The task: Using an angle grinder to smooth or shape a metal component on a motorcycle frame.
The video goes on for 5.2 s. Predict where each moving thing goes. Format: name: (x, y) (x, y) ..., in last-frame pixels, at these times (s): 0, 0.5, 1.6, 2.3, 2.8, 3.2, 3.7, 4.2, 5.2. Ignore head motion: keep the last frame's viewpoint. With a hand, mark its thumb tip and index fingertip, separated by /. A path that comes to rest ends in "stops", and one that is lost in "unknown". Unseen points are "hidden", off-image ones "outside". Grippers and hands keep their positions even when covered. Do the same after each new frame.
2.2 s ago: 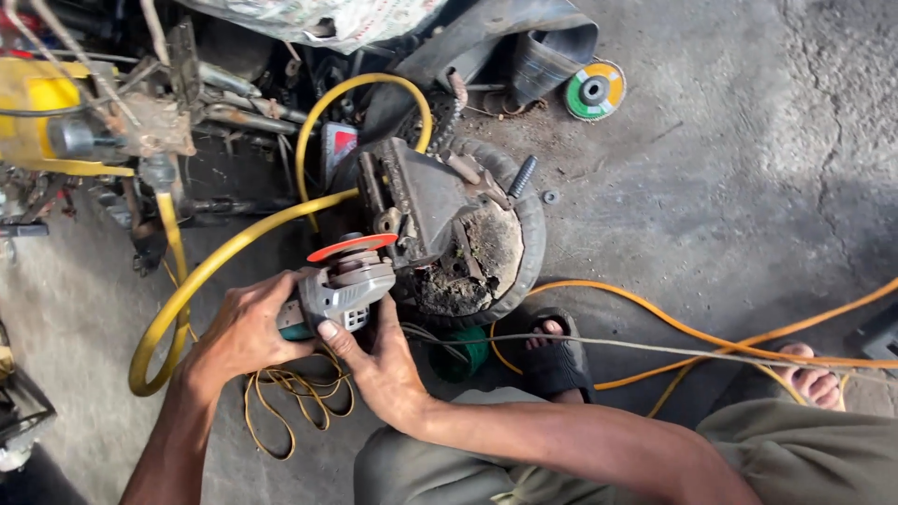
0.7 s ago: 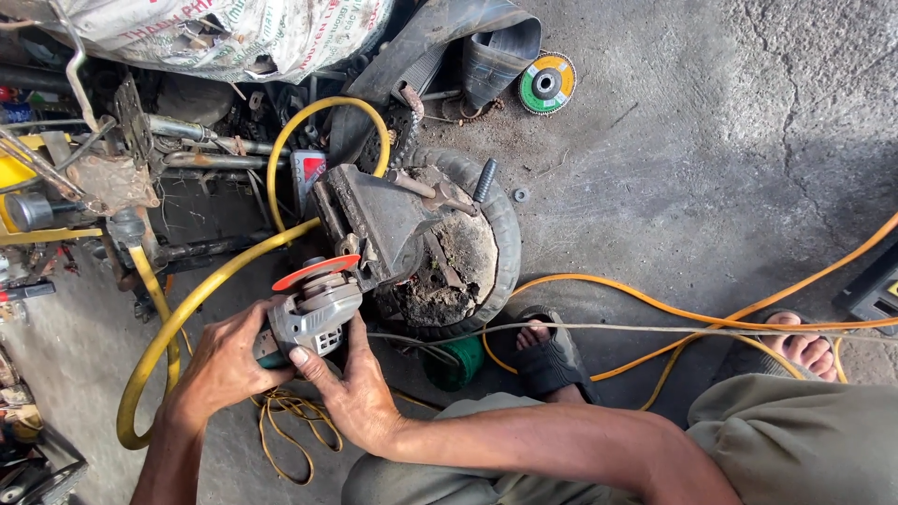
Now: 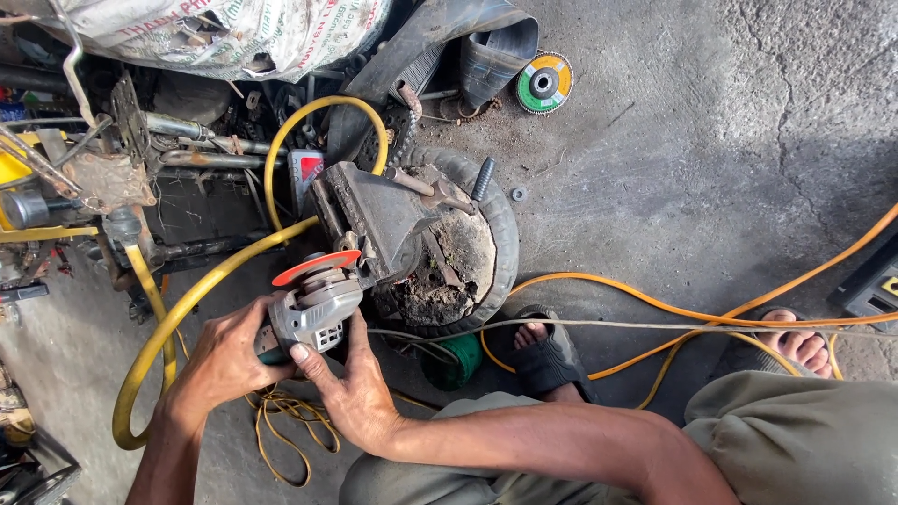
teal angle grinder: (292, 320) (294, 320) (295, 324) (299, 357) (276, 335) (290, 334) (290, 329) (294, 324) (299, 323)
left hand: (301, 364)/(287, 297) (302, 364)/(291, 292) (306, 367)/(289, 299) (332, 398)/(297, 342) (315, 373)/(281, 316) (323, 372)/(292, 311) (321, 363)/(290, 296) (330, 366)/(293, 303) (328, 375)/(293, 309)
right hand: (299, 347)/(335, 294) (300, 346)/(339, 293) (302, 346)/(337, 294) (288, 384)/(335, 309) (279, 358)/(309, 291) (289, 351)/(329, 290) (300, 338)/(327, 286) (312, 336)/(344, 278) (310, 322)/(331, 275)

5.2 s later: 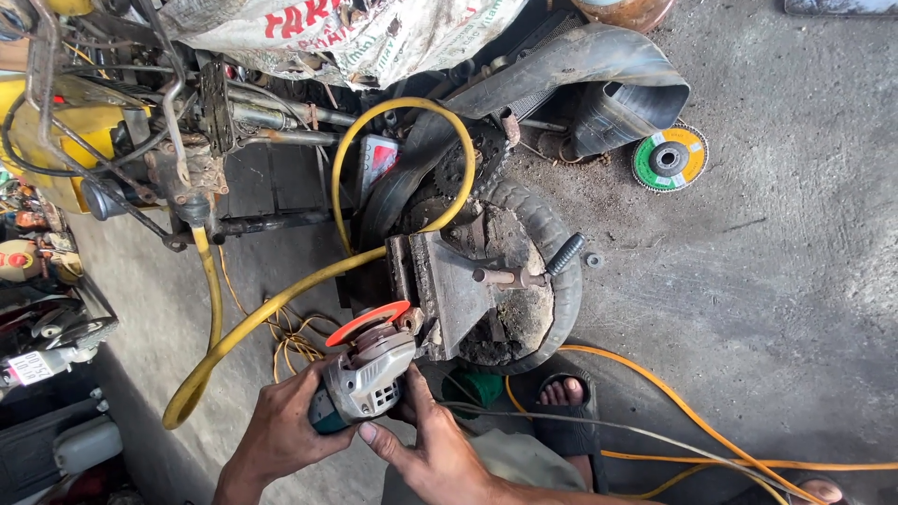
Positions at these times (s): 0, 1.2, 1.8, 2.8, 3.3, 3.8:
teal angle grinder: (347, 390) (354, 391) (356, 391) (343, 397) (326, 438) (339, 436)
left hand: (360, 430)/(341, 356) (363, 425)/(349, 353) (365, 424)/(352, 355) (359, 424)/(339, 361) (359, 456)/(338, 391) (369, 453)/(362, 399)
right hand: (362, 428)/(388, 353) (372, 423)/(403, 350) (376, 422)/(406, 349) (366, 432)/(403, 357) (331, 468)/(362, 376) outside/(381, 388)

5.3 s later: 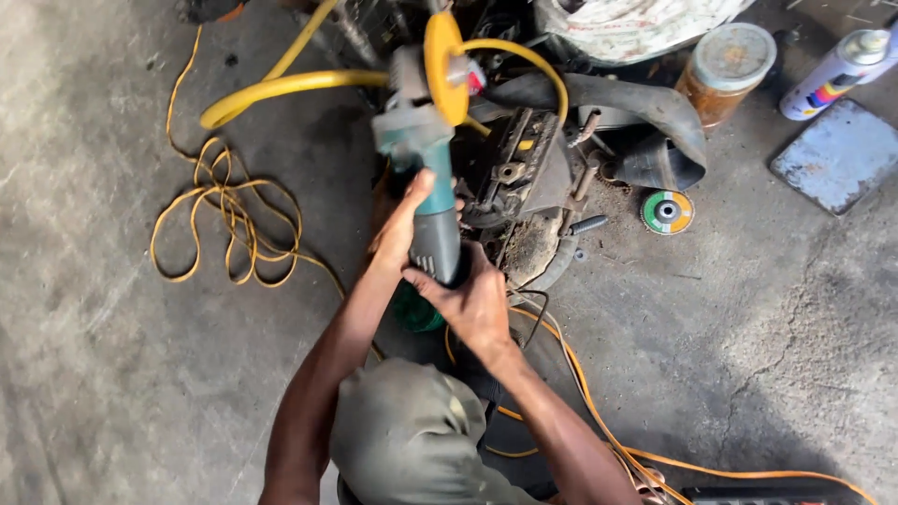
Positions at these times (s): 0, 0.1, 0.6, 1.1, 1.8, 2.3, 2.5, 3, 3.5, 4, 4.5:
teal angle grinder: (424, 171) (418, 184) (442, 214) (447, 214) (450, 213) (451, 217) (452, 218) (452, 220) (446, 221) (466, 222) (477, 227)
left hand: (445, 174)/(452, 187) (426, 183)/(448, 193) (473, 212)/(458, 204) (469, 208)/(462, 210) (468, 205)/(460, 210) (462, 207)/(457, 216) (464, 207)/(458, 216) (469, 211)/(461, 217) (459, 212)/(453, 215) (468, 218)/(465, 222) (486, 217)/(472, 218)
right hand: (410, 277)/(451, 255) (410, 277)/(450, 252) (416, 265)/(442, 277) (423, 263)/(448, 276) (430, 263)/(452, 275) (431, 262)/(452, 275) (433, 262)/(452, 274) (431, 266)/(452, 275) (428, 268)/(451, 274) (459, 261)/(476, 269) (472, 262)/(481, 277)

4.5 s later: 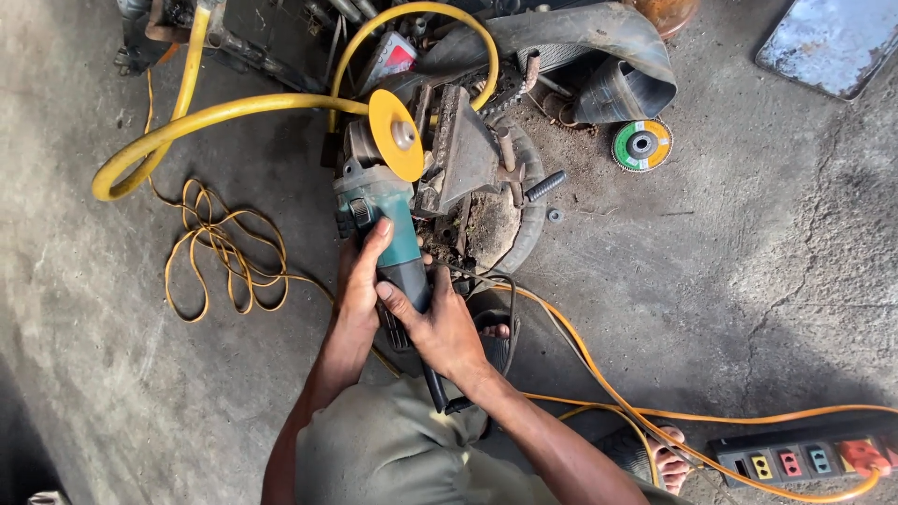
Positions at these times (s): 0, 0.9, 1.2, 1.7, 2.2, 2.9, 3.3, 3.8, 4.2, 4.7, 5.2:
teal angle grinder: (391, 233) (390, 226) (390, 224) (390, 225) (389, 226) (389, 230) (389, 231) (358, 233) (346, 229) (351, 220) (354, 217)
left hand: (398, 221)/(397, 219) (392, 215)/(395, 220) (391, 214)/(399, 220) (387, 212)/(398, 221) (390, 215)/(400, 222) (388, 219)/(398, 229) (384, 220)/(396, 229) (354, 234)/(373, 234) (350, 222)/(355, 219) (345, 213)/(343, 209) (347, 209)/(340, 204)
right hand: (376, 282)/(413, 284) (379, 275)/(414, 278) (383, 278)/(416, 281) (387, 279)/(418, 286) (390, 282)/(419, 288) (387, 285)/(416, 289) (388, 287)/(415, 290) (362, 302)/(397, 294) (333, 280)/(378, 242) (339, 269)/(380, 223) (343, 270)/(380, 225)

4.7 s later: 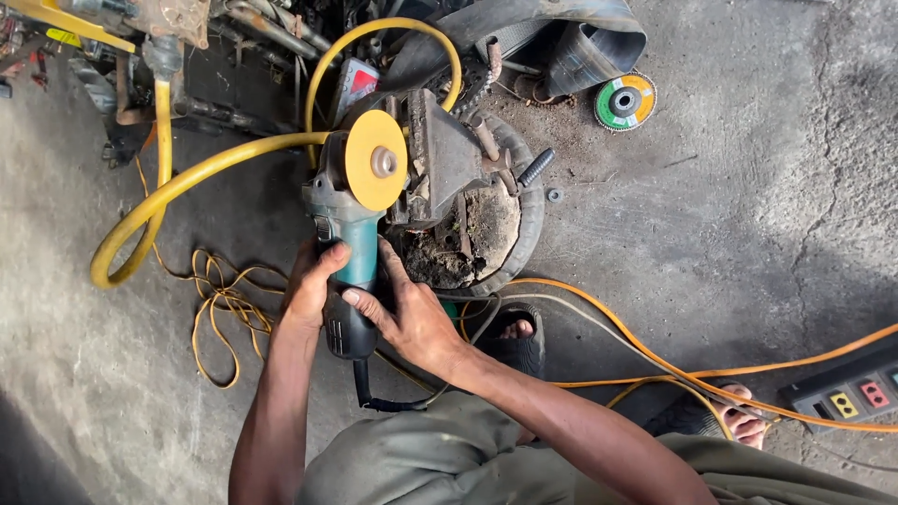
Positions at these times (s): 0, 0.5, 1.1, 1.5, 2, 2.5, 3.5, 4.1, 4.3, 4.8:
teal angle grinder: (352, 244) (355, 241) (356, 242) (355, 242) (355, 243) (354, 252) (340, 243) (357, 259) (374, 268) (399, 261)
left hand: (345, 239)/(343, 236) (346, 235)/(339, 232) (350, 234)/(341, 232) (347, 236)/(337, 234) (349, 237)/(341, 235) (351, 242)/(344, 236) (350, 239)/(353, 229) (353, 245)/(357, 242) (368, 251)/(372, 249) (390, 239)/(398, 246)
right hand: (349, 296)/(382, 240) (354, 295)/(382, 243) (356, 295)/(383, 243) (355, 294)/(382, 243) (355, 293)/(382, 244) (355, 302)/(382, 248) (339, 299)/(378, 232) (362, 301)/(393, 230) (382, 306)/(402, 238) (414, 290)/(421, 239)

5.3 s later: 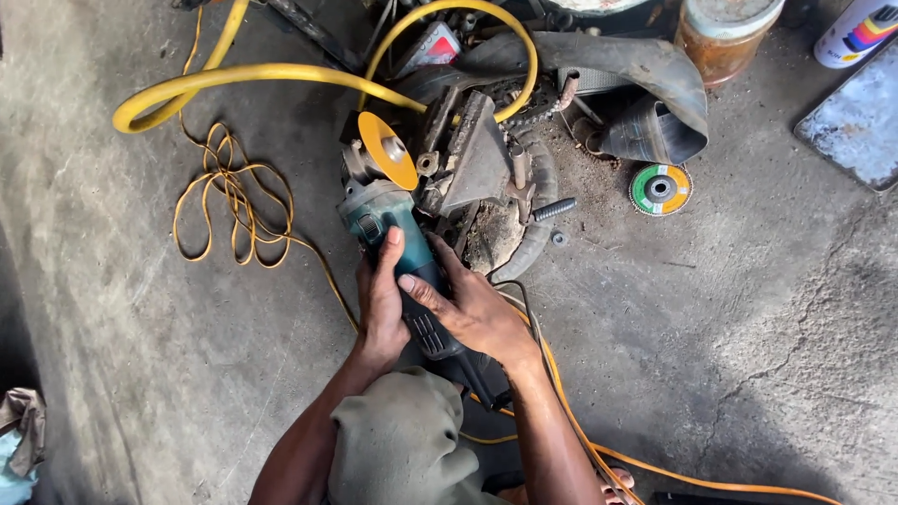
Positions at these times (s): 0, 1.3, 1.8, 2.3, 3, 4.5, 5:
teal angle grinder: (401, 247) (404, 245) (394, 249) (327, 216) (327, 171) (369, 151) (367, 149)
left hand: (402, 222)/(404, 231) (397, 225)/(403, 230) (383, 227)/(388, 228) (336, 197)/(333, 188) (353, 199)/(316, 149) (343, 156)/(340, 141) (343, 157)/(342, 138)
right hand: (399, 272)/(426, 231) (410, 275)/(432, 232) (397, 282)/(423, 230) (311, 271)/(366, 209) (289, 207)/(333, 195) (371, 160)/(370, 158) (366, 162)/(371, 155)

